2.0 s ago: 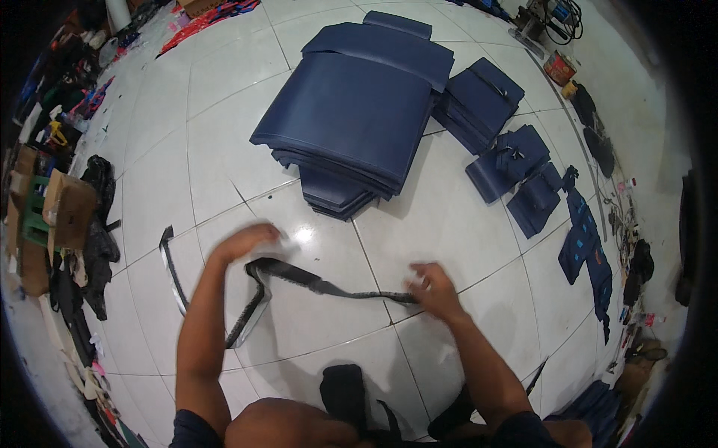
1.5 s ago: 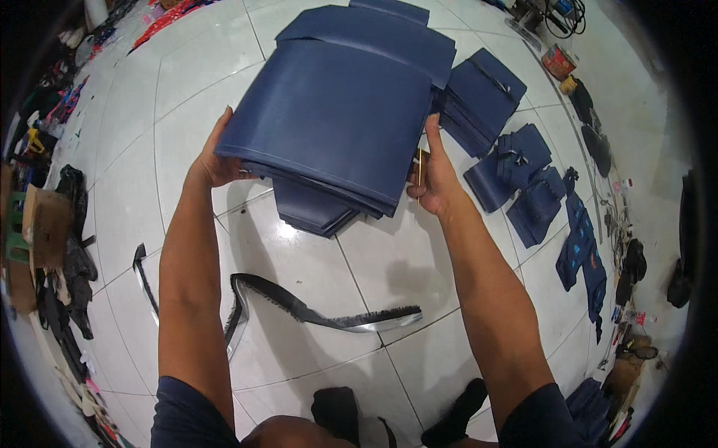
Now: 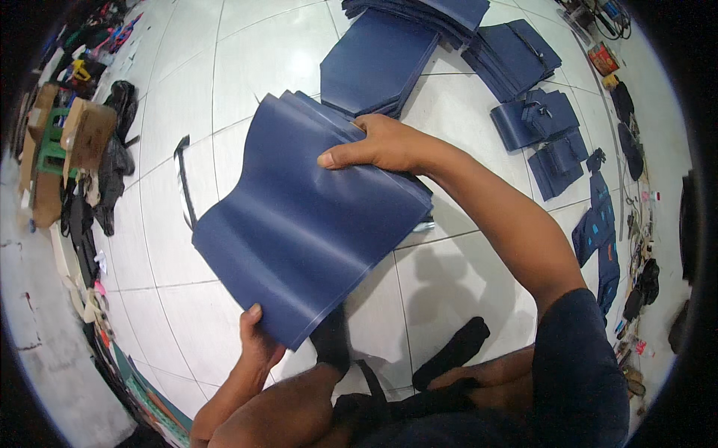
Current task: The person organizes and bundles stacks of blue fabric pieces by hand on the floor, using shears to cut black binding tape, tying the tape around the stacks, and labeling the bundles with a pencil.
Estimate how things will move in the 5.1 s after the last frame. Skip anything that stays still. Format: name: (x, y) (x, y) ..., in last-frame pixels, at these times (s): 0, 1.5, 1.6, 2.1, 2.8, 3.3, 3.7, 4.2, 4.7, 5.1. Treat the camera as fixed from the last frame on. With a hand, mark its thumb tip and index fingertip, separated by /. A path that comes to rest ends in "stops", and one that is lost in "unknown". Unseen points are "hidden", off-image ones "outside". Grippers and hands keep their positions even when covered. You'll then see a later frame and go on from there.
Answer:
stack of large rectangular blue fabric pieces: (309, 218) (488, 232) stops
strip of black binding tape: (185, 185) (240, 246) (240, 245) (271, 200) (384, 242) (492, 211) (524, 218) (522, 217) (523, 220) (512, 216)
thin pencil: hidden hidden hidden (423, 248) (449, 300) (488, 297) (506, 262) stops
left hand: (255, 306)/(279, 284) (264, 219)/(259, 227) (261, 223)/(257, 231) (266, 189)/(264, 190) (374, 229)/(357, 219) (521, 219)/(505, 215) (502, 262)/(491, 259) (497, 267)/(492, 260) (492, 257)/(490, 267) (481, 259)/(470, 260)
right hand: (327, 165)/(355, 141) (427, 272)/(432, 270) (433, 273)/(437, 271) (429, 268)/(435, 260) (452, 309)/(456, 306) (485, 304)/(480, 307) (502, 267)/(495, 272) (503, 261)/(505, 255) (499, 276)/(505, 263) (501, 274)/(501, 268)

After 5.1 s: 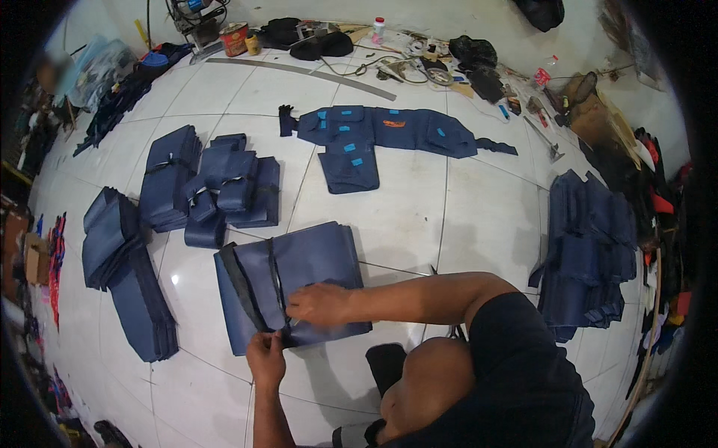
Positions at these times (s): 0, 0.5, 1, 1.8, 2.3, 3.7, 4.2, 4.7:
strip of black binding tape: (247, 293) (247, 290) (250, 282) (248, 286) (249, 291) (196, 342) stops
large black shears: (435, 272) (435, 272) (435, 272) (435, 272) (435, 272) (457, 303) (448, 294) (331, 322)
thin pencil: (291, 306) (297, 340) hidden hidden hidden hidden hidden hidden
left hand: (280, 331)/(279, 338) (273, 323)/(275, 331) (282, 330)/(286, 328) (277, 328)/(283, 329) (280, 329)/(276, 328) (168, 348)/(166, 347) (174, 352)/(173, 357) (170, 342)/(173, 347)
right hand: (302, 318)/(300, 314) (302, 334)/(300, 325) (279, 329)/(278, 325) (286, 328)/(271, 326) (284, 327)/(283, 320) (461, 329)/(469, 318) (446, 335)/(449, 328) (370, 350)/(377, 315)

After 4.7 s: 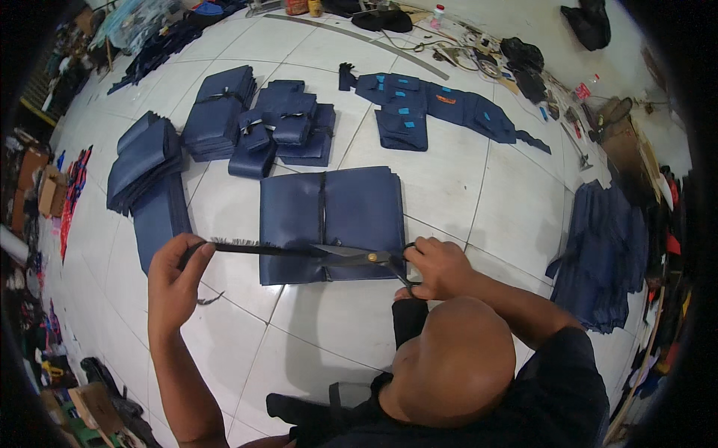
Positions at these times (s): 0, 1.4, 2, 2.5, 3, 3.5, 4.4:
strip of black binding tape: (236, 246) (225, 357) stops
large black shears: (372, 259) (483, 261) stops
thin pencil: hidden (385, 214) (367, 199) (359, 204) (360, 202) (375, 232) (373, 229)
left hand: (208, 247)/(207, 255) (291, 249)/(277, 248) stops
right hand: (402, 295)/(414, 262) (385, 214)/(375, 210) (364, 202)/(363, 194) (357, 206)/(359, 202) (358, 205)/(360, 199) (370, 238)/(372, 233) (371, 231)/(374, 228)

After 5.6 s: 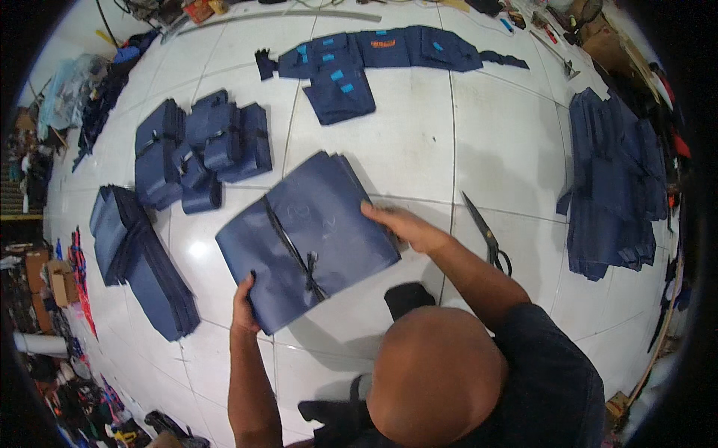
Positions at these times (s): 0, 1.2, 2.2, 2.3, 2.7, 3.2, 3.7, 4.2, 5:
stack of large rectangular blue fabric pieces: (307, 240) (306, 266) (275, 223) stops
strip of black binding tape: (246, 384) (246, 384) (246, 384) (246, 384) (265, 383) (269, 383) (256, 341) (261, 338) outside
large black shears: (489, 237) (489, 237) (489, 237) (489, 237) (489, 237) (489, 237) (502, 240) (510, 233) outside
thin pencil: hidden hidden hidden (414, 172) (353, 177) (476, 219) (472, 230) (470, 239) hidden
left hand: (249, 275)/(266, 269) (268, 292)/(286, 287) (245, 361)/(239, 361) (258, 396)/(246, 393) (271, 395)/(268, 395) (263, 388)/(264, 391) (238, 376)/(241, 379) (264, 358)/(259, 357) outside
right hand: (365, 205)/(367, 222) (374, 235)/(372, 232) (360, 188)/(369, 183) (386, 181)/(390, 170) (306, 205)/(307, 196) (445, 221)/(444, 213) (491, 262)/(499, 246) (512, 270)/(518, 259) outside

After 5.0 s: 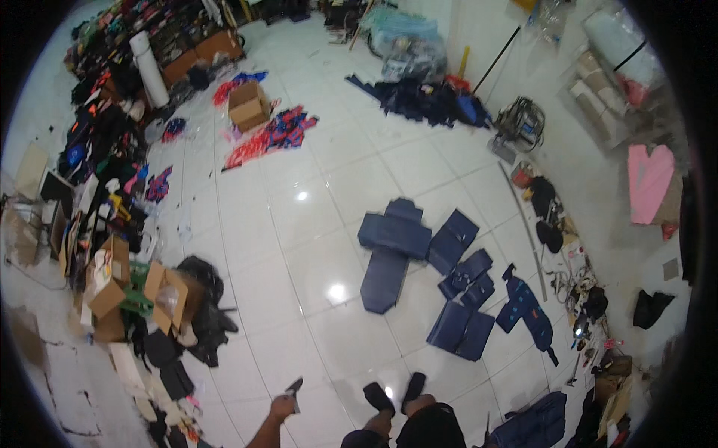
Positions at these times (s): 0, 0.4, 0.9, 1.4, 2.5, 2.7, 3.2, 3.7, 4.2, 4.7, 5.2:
strip of black binding tape: (294, 393) (249, 352) (228, 182) hidden hidden hidden hidden hidden hidden hidden hidden
large black shears: (487, 431) (401, 282) (242, 145) (320, 78) (349, 19) (346, 18) (336, 8) outside outside outside (314, 2)
left hand: (292, 399)/(292, 404) (236, 364)/(238, 369) (223, 187)/(223, 190) (249, 125)/(249, 132) (272, 68)/(271, 71) (268, 69)/(266, 73) (269, 37)/(269, 40) (277, 39)/(277, 41) (273, 13)/(273, 15) (309, 22)/(308, 23) outside
right hand: outside (405, 343)/(418, 338) (231, 191)/(239, 185) (304, 111)/(313, 115) (352, 53)/(357, 52) (356, 52)/(361, 51) (341, 34)/(346, 34) (339, 12)/(343, 12) (326, 12)/(328, 12) (314, 14)/(316, 15) (309, 10)/(311, 11)

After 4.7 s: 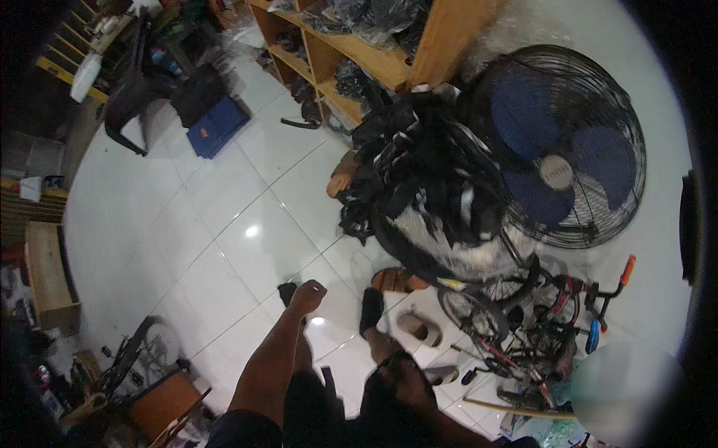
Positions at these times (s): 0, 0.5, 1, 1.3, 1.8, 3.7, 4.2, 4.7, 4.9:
large black shears: (435, 385) (367, 331) (481, 283) (587, 272) hidden hidden hidden hidden hidden
bunch of long black binding tape strips: (421, 157) (421, 157) (479, 177) (575, 197) (598, 265) hidden hidden hidden hidden
left hand: (321, 291)/(318, 289) (420, 172)/(415, 149) (510, 148)/(505, 145) (627, 184)/(621, 179) (473, 214)/(494, 181) unknown
right hand: (386, 370)/(395, 366) (346, 345)/(357, 348) (452, 290)/(459, 294) (548, 242)/(564, 249) unknown

